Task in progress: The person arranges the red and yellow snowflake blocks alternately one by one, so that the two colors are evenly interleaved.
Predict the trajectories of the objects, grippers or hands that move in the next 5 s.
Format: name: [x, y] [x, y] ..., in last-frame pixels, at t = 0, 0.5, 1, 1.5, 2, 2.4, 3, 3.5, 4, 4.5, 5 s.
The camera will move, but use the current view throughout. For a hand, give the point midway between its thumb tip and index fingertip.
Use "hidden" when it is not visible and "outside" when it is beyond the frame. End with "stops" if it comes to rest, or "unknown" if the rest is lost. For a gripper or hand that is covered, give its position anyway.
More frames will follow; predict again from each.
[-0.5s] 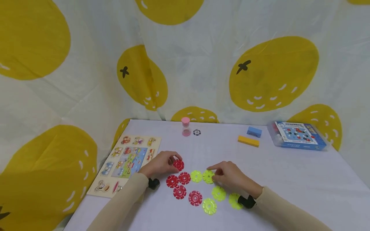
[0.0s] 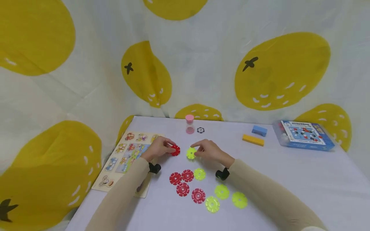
red snowflake block: [187, 176] [187, 176] [187, 176] [187, 176] [187, 176] [188, 176] [188, 174] [190, 166] [199, 148] stops
yellow snowflake block: [199, 174] [199, 174] [199, 174] [199, 174] [199, 174] [201, 175] [204, 170] [207, 166] [213, 149] [211, 151] [210, 152]
left hand: [179, 149] [183, 146] [182, 150] [183, 150] [195, 178] [194, 178] [195, 175] [196, 165] [206, 148] [205, 150] [204, 152]
right hand: [196, 153] [192, 149] [191, 152] [200, 152] [206, 175] [205, 178] [205, 172] [210, 165] [216, 149] [214, 152] [213, 153]

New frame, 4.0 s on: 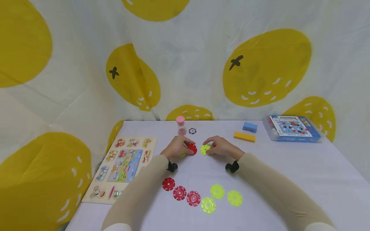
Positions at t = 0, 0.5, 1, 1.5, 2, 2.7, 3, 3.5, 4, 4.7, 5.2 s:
red snowflake block: [194, 198] [194, 198] [194, 198] [194, 198] [194, 198] [194, 193] [192, 195] [195, 191] [196, 187] [212, 150] [213, 152]
yellow snowflake block: [217, 191] [217, 191] [217, 191] [217, 191] [217, 191] [218, 190] [218, 190] [219, 190] [221, 185] [225, 151] [224, 152]
left hand: [198, 148] [197, 151] [197, 153] [198, 155] [203, 201] [200, 196] [197, 197] [202, 194] [204, 190] [218, 152] [218, 154]
right hand: [209, 149] [207, 152] [205, 154] [214, 160] [221, 194] [218, 194] [219, 193] [218, 192] [222, 188] [227, 154] [227, 154]

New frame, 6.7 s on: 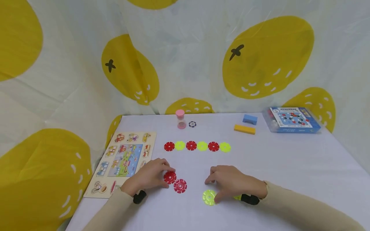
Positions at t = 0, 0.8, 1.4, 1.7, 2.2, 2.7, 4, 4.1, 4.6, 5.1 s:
red snowflake block: [169, 177] [170, 176] [169, 176] [173, 168] [221, 143] [238, 145] stops
yellow snowflake block: [238, 197] [239, 190] [238, 190] [239, 186] [248, 150] [254, 146] stops
left hand: [176, 181] [175, 180] [177, 180] [181, 171] [229, 146] [246, 147] [241, 149] [241, 149] [224, 157] [185, 189]
right hand: [213, 195] [241, 195] [239, 193] [240, 189] [250, 153] [257, 148] [254, 150] [255, 150] [242, 171] [212, 204]

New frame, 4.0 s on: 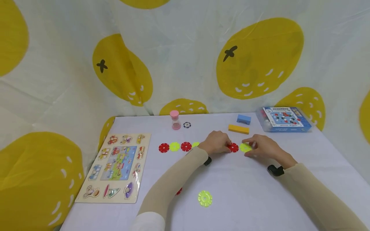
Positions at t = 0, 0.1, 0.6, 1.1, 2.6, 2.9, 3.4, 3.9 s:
red snowflake block: [179, 191] [179, 191] [179, 191] [179, 191] [225, 154] [250, 144] [258, 144] [259, 146]
yellow snowflake block: [205, 198] [205, 198] [205, 198] [205, 200] [252, 158] [269, 147] stops
left hand: [235, 149] [236, 149] [219, 158] [180, 190] [231, 158] [257, 148] [264, 149] [263, 149]
right hand: [248, 150] [249, 150] [237, 171] [207, 205] [254, 161] [273, 150] stops

